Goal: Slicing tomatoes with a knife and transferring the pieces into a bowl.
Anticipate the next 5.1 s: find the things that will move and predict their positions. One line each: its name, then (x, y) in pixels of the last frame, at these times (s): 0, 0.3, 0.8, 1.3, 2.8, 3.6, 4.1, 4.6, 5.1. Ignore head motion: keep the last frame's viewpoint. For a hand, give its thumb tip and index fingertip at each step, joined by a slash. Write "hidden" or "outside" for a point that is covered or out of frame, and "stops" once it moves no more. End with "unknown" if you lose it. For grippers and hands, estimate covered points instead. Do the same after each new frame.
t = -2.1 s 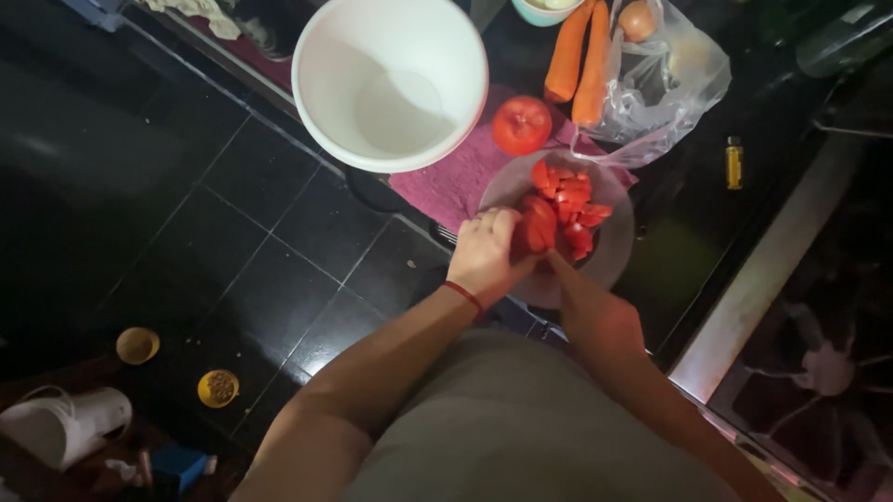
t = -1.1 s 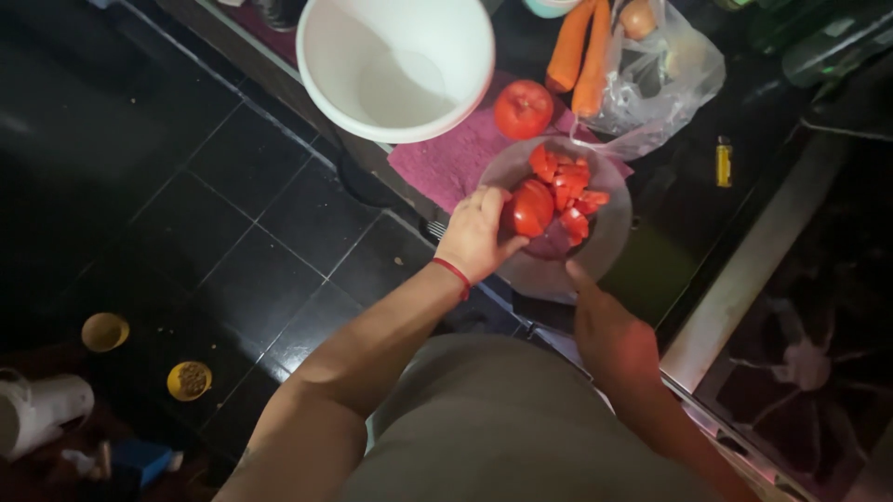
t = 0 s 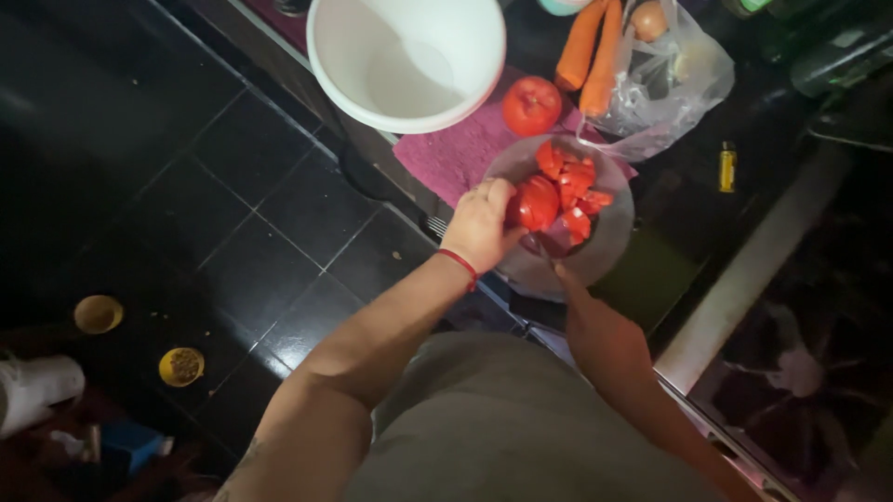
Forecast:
kitchen knife: (546, 254) (558, 253) (535, 232) (535, 238) (595, 225) (577, 228) (577, 248) (578, 215) (562, 211)
chopped tomato pieces: (557, 194) (558, 195) (560, 195) (560, 196) (581, 192) stops
left hand: (526, 237)/(514, 196) (521, 234)/(509, 201) (523, 231)/(510, 200) (521, 229)/(509, 201) (559, 237)/(559, 169) (562, 230)/(557, 175) (555, 236)/(554, 171) (546, 239)/(543, 184) (548, 240)/(547, 185)
right hand: (574, 308)/(559, 266) (580, 310)/(569, 265) (559, 281)/(542, 241) (560, 293)/(544, 253) (601, 282)/(603, 241) (577, 280)/(578, 243) (584, 310)/(585, 269) (579, 271)/(582, 225) (562, 266)/(564, 224)

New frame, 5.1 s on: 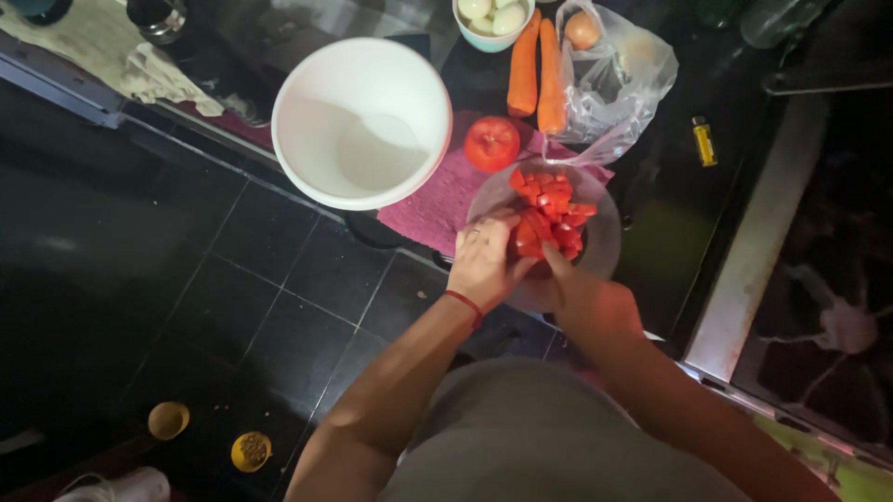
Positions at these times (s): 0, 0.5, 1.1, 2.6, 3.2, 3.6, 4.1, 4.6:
translucent glass plate: (544, 236) (544, 236) (544, 236) (544, 236) (544, 236) (544, 236) (538, 238) (546, 254)
kitchen knife: (540, 237) (538, 247) (534, 246) (523, 245) (537, 260) (546, 275) (618, 262) (655, 220)
left hand: (536, 266)/(518, 217) (535, 257)/(515, 211) (532, 254)/(513, 211) (521, 259)/(507, 227) (524, 260)/(511, 230) (522, 256)/(511, 228) (474, 253)/(459, 224) (461, 286)/(460, 265)
right hand: (555, 289)/(546, 248) (555, 297)/(543, 258) (552, 303)/(542, 252) (542, 296)/(526, 247) (553, 307)/(540, 265) (567, 327)/(551, 280) (609, 291)/(621, 274) (617, 285)/(614, 288)

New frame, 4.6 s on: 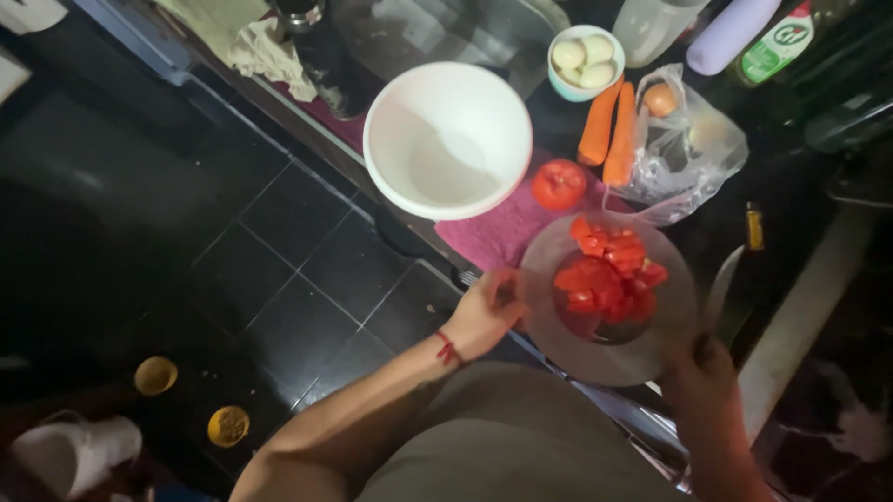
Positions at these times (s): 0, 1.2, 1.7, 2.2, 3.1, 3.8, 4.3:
translucent glass plate: (607, 298) (611, 183) (645, 313) (591, 281) stops
kitchen knife: (721, 290) (758, 142) (770, 365) (667, 318) (660, 333) (620, 290) (608, 291)
chopped tomato pieces: (608, 273) (443, 155) stops
red tomato: (558, 185) (558, 185) (558, 185) (558, 185) (616, 269) (605, 270) (603, 269)
left hand: (519, 310)/(522, 290) (467, 202)/(476, 194) (427, 139)/(418, 129) (557, 166)/(550, 122) (596, 293)/(629, 242) (604, 303)/(591, 246) (599, 300)/(589, 245)
right hand: (672, 342)/(667, 345) (703, 219)/(701, 185) (683, 409)/(700, 363) (642, 333)/(653, 341) (657, 371)/(658, 369) (619, 321)/(629, 340) (615, 345)/(619, 346)

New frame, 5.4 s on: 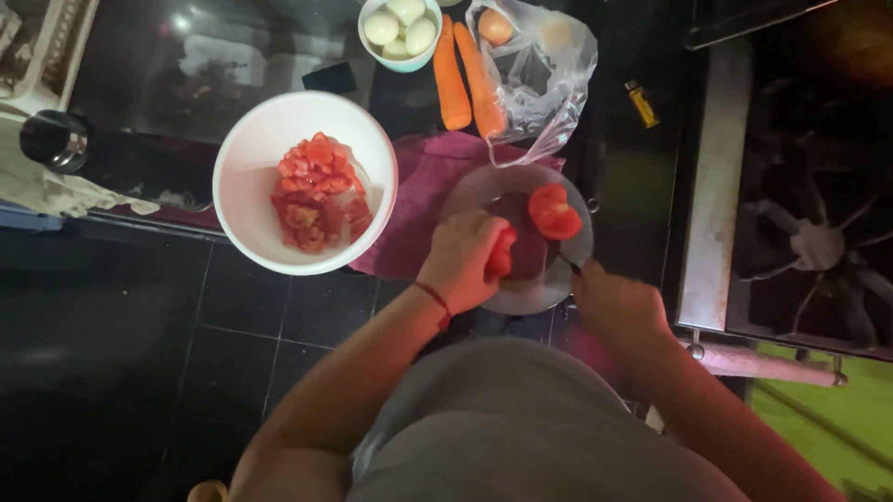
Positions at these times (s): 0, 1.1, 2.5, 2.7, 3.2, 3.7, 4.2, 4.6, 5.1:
kitchen knife: (562, 257) (532, 253) (539, 281) (538, 278) (532, 275) (506, 264) (512, 288) (508, 276) (493, 269)
left hand: (494, 271)/(504, 227) (493, 268)/(517, 239) (493, 266)/(517, 236) (501, 272)/(516, 221) (497, 260)/(483, 213) (492, 268)/(473, 242) (493, 267)/(473, 243) (489, 271)/(470, 248) (485, 269)/(470, 250)
right hand: (575, 284)/(597, 292) (545, 275)/(556, 283) (547, 313)/(572, 314) (539, 298)/(562, 310) (545, 301)/(570, 319) (523, 292)/(544, 308) (507, 320)/(526, 319) (524, 308)/(549, 326) (510, 306)/(526, 310)

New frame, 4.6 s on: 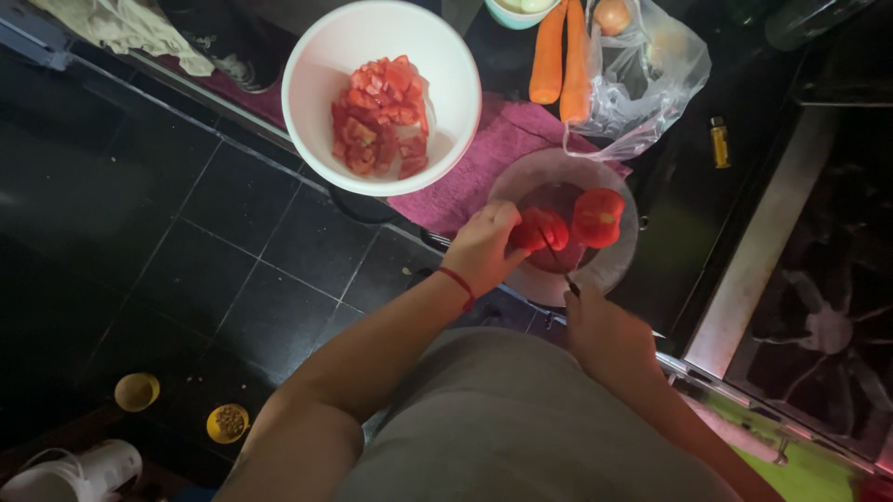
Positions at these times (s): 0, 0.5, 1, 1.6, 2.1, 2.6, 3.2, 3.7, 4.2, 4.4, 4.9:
kitchen knife: (557, 259) (541, 249) (563, 287) (585, 264) (586, 259) (562, 242) (567, 271) (566, 284) (559, 243) (552, 240) (551, 257)
left hand: (530, 251)/(520, 222) (527, 248)/(520, 224) (529, 239)/(528, 212) (527, 258)/(550, 212) (553, 248)/(558, 186) (550, 247)/(541, 192) (556, 257)/(544, 199) (550, 246)/(543, 193) (542, 248)/(533, 206) stops
right hand: (566, 294)/(580, 320) (547, 289)/(559, 299) (572, 339)/(574, 338) (583, 308)/(596, 320) (564, 283)/(577, 302) (554, 279)/(572, 296) (563, 288)/(571, 305) (561, 317)/(571, 331) (561, 281)/(573, 306) (552, 274)/(566, 299) (547, 280)/(560, 290)

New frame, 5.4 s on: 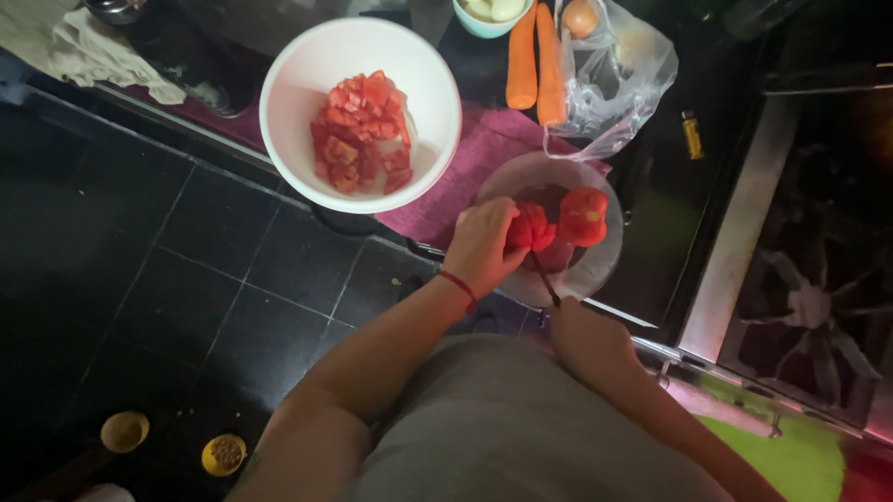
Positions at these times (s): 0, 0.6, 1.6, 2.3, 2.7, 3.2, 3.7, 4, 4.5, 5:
kitchen knife: (544, 279) (531, 250) (532, 258) (540, 268) (594, 277) (591, 271) (608, 271) (613, 274) (595, 250) (574, 237)
red tomato: (530, 229) (527, 231) (531, 228) (534, 227) (553, 214) (576, 193) stops
tomato half: (582, 216) (582, 216) (582, 216) (582, 216) (582, 216) (600, 222) (538, 255) (528, 250) (536, 233) (535, 234)
left hand: (527, 245)/(517, 212) (525, 251)/(511, 223) (521, 249)/(509, 228) (519, 242)/(512, 222) (541, 230)/(541, 196) (603, 248)/(628, 193) (554, 285)/(555, 225) (528, 273)/(551, 221) (546, 253)/(543, 207) (545, 255)/(536, 211)
right hand: (549, 322)/(560, 324) (538, 289)/(557, 306) (537, 283)/(540, 294) (558, 301)/(556, 298) (604, 316)/(614, 316) (584, 278)/(591, 282) (613, 287)/(623, 294) (627, 299)/(625, 277) (615, 294)/(606, 266) (590, 281)/(578, 243)

